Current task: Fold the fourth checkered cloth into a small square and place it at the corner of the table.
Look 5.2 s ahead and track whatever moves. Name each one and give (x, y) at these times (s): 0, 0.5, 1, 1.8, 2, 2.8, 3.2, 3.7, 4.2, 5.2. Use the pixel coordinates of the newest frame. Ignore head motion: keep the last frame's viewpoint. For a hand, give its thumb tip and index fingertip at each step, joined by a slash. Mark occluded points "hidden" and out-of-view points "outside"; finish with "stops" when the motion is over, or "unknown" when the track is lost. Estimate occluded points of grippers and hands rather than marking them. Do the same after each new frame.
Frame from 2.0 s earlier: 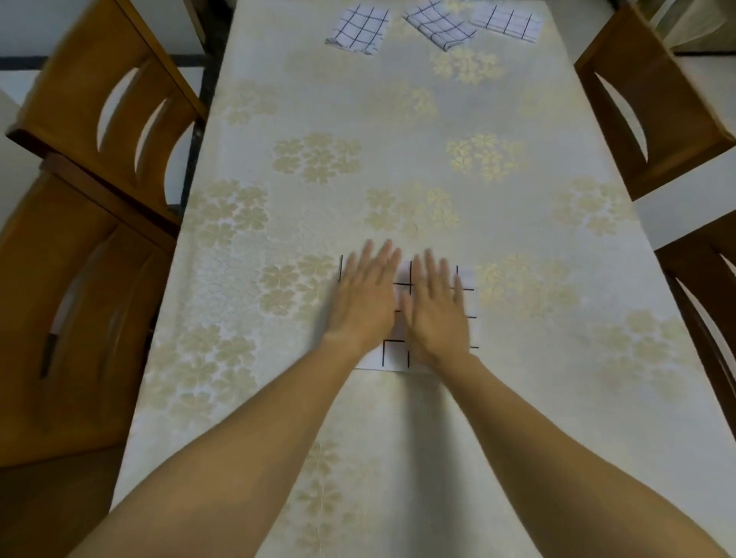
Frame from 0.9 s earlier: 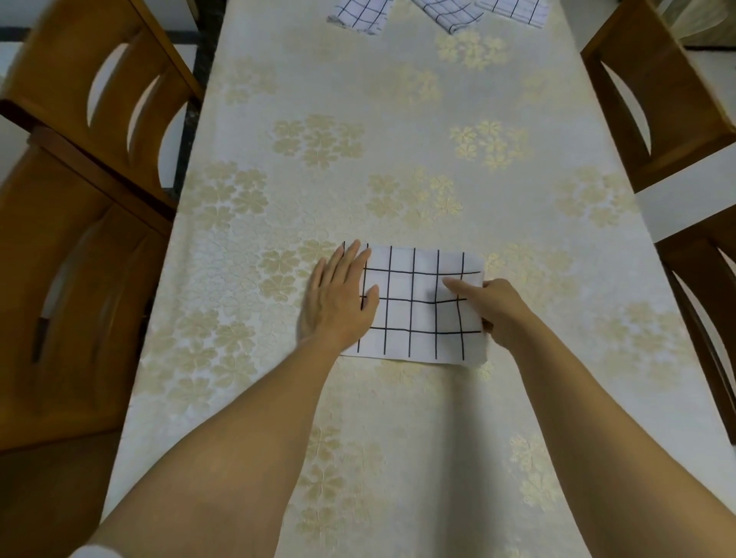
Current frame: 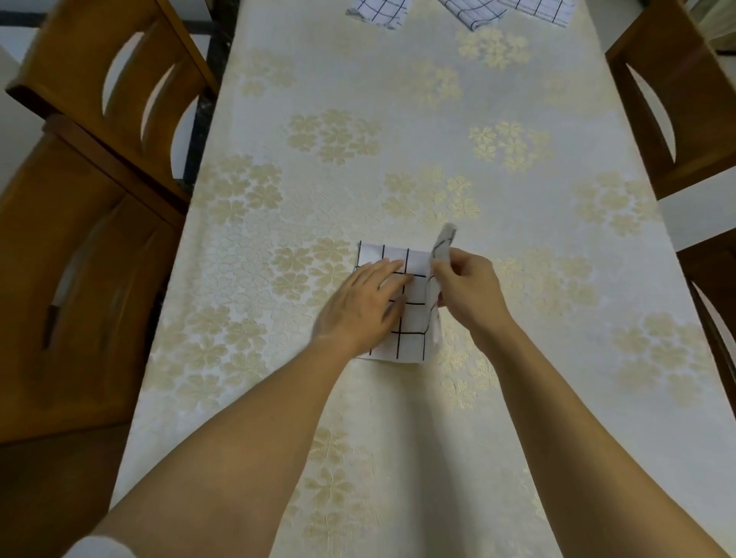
white checkered cloth: (408, 301) (386, 299) (382, 297) (394, 295) (398, 294) (408, 289) (401, 289) (401, 289) (397, 287) (405, 324)
left hand: (400, 296)/(406, 273) (352, 252)/(354, 231) (375, 270)/(369, 240) (381, 285)/(375, 249) (404, 302)/(394, 265) (394, 281)/(388, 244) (352, 269)/(339, 232) (375, 281)/(375, 245) (389, 294)/(391, 256) (331, 329)/(310, 304)
right hand: (437, 257)/(431, 277) (415, 275)/(414, 256) (400, 284)/(413, 253) (419, 273)/(438, 287) (436, 311)/(450, 327) (413, 295)/(430, 262) (437, 289)/(463, 261) (448, 289)/(465, 257) (400, 287)/(412, 255) (460, 341)/(462, 345)

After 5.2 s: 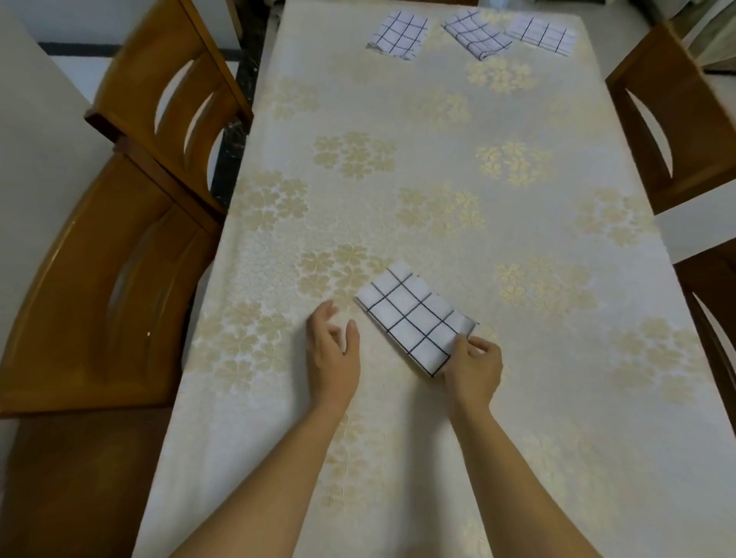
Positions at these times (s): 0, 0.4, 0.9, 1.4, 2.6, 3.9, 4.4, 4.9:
white checkered cloth: (415, 318) (394, 352) (415, 361) (513, 460) hidden hidden hidden outside
left hand: (350, 323)/(332, 301) (367, 330)/(361, 329) (404, 313)/(411, 313) (451, 336)/(455, 341) outside unknown
right hand: (465, 337)/(467, 341) (372, 398)/(349, 414) (411, 319)/(428, 264) (523, 372)/(526, 377) outside unknown

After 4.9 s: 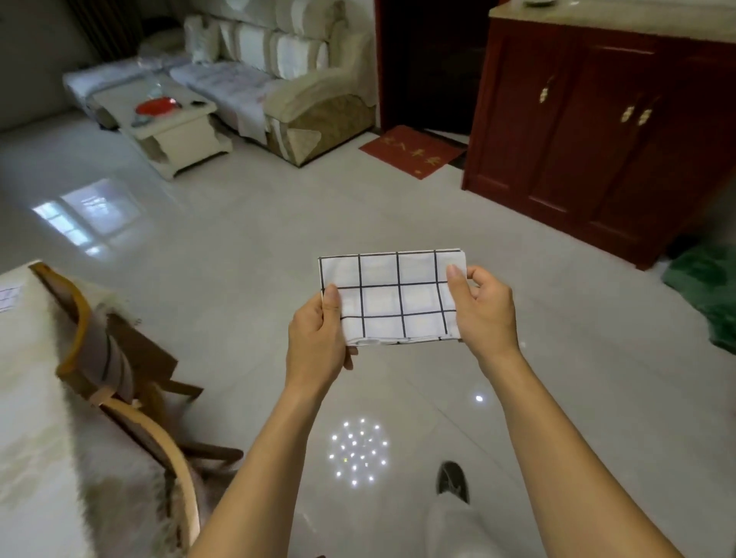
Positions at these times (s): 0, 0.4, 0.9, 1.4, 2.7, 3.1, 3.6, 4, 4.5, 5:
white checkered cloth: (392, 297) (343, 190) (277, 132) (225, 102) (29, 117) outside outside outside outside outside
left hand: (329, 287)/(341, 326) (287, 199)/(309, 224) (237, 145)/(256, 159) (198, 113)/(210, 122) outside/(15, 135) outside outside outside outside outside
right hand: (452, 263)/(451, 291) (371, 175)/(375, 195) (301, 124)/(297, 130) (243, 96)/(243, 105) (36, 107)/(35, 110) outside outside outside outside outside

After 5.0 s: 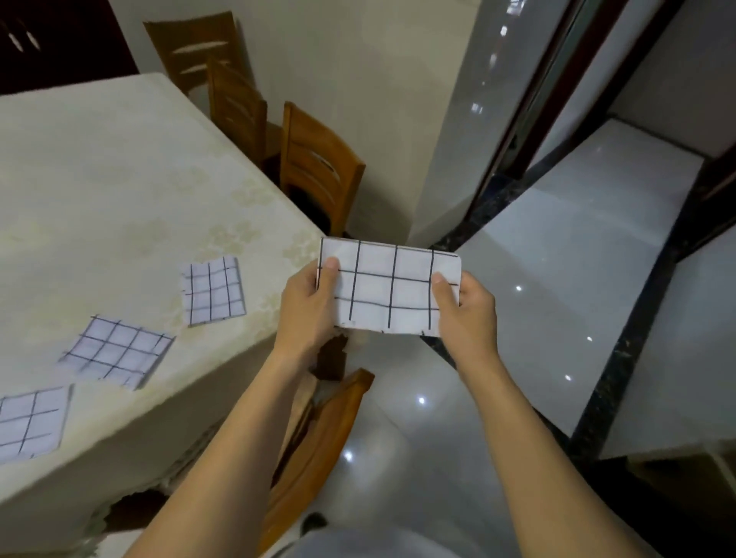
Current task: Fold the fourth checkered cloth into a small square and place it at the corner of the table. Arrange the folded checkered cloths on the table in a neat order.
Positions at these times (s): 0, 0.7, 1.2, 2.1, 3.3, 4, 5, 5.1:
white checkered cloth: (389, 286) (336, 225) (307, 247) (294, 262) stops
left hand: (331, 258)/(350, 275) (294, 225)/(308, 254) (273, 249)/(282, 253) (281, 286)/(275, 292) (235, 436)/(222, 443) (65, 522)/(44, 533) outside outside
right hand: (438, 277)/(433, 271) (359, 203)/(354, 203) (327, 232)/(327, 236) (301, 243)/(297, 240) (241, 365)/(234, 370) (106, 429)/(103, 426) outside outside

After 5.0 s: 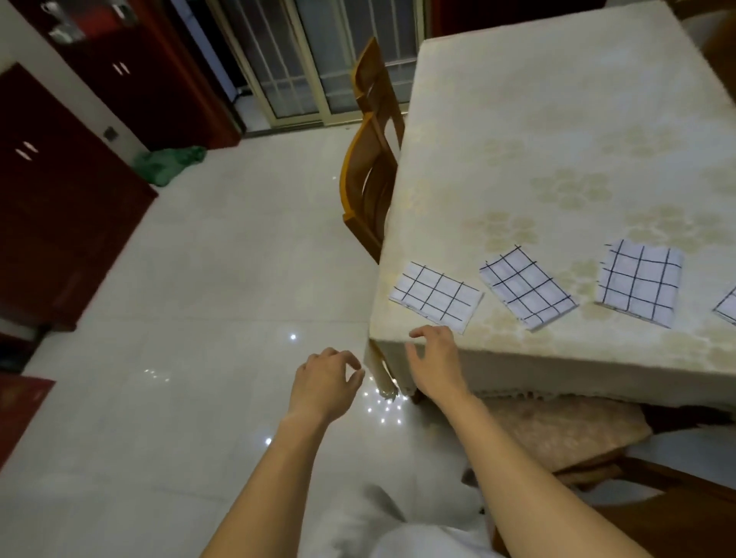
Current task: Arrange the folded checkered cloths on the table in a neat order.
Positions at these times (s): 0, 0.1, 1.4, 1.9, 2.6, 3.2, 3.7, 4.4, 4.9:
white checkered cloth: (528, 286) (528, 286) (528, 286) (528, 286) (528, 286) (528, 286) (522, 289) (516, 277) (521, 286)
left hand: (361, 366)/(357, 364) (373, 346)/(370, 344) (419, 272)/(415, 267) (425, 263)/(434, 264) (447, 260)/(444, 258) (471, 246)/(467, 238) (514, 254)/(507, 250) (492, 307)/(507, 277) (499, 320)/(508, 294)
right hand: (410, 345)/(410, 337) (424, 345)/(425, 337) (461, 313)/(479, 320) (433, 314)/(441, 330) (462, 315)/(460, 319) (504, 320)/(506, 325) (561, 296)/(570, 299) (530, 312)/(549, 307) (533, 329)/(550, 308)

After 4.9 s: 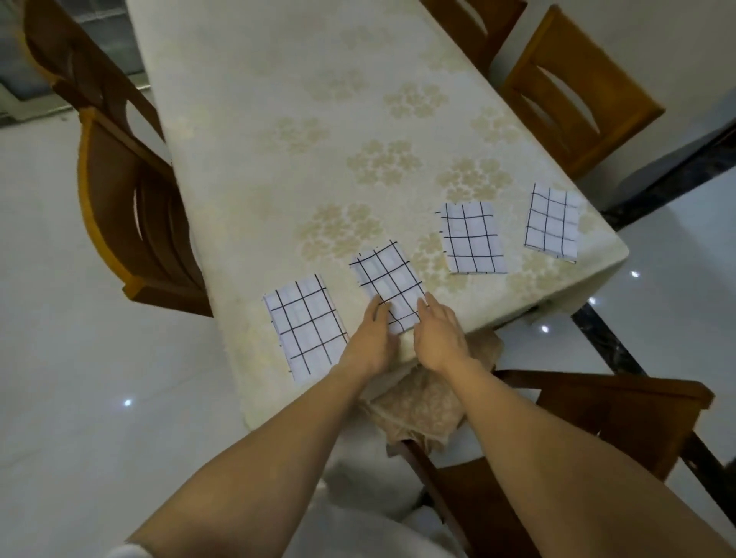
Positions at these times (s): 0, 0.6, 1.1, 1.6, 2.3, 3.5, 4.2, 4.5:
white checkered cloth: (471, 237) (471, 237) (471, 237) (471, 237) (474, 236) (461, 251) (452, 264) (451, 268)
left hand: (388, 334)/(383, 300) (393, 332)/(379, 297) (395, 328)/(375, 298) (378, 337)/(366, 299) (445, 291)/(420, 274) (465, 270)/(439, 266) (460, 268)/(433, 273) (450, 282)/(438, 258)
right hand: (420, 326)/(423, 296) (421, 343)/(421, 306) (405, 310)/(404, 281) (421, 317)/(409, 276) (455, 266)/(456, 240) (502, 256)/(496, 245) (491, 261)/(486, 249) (486, 267)/(474, 249)

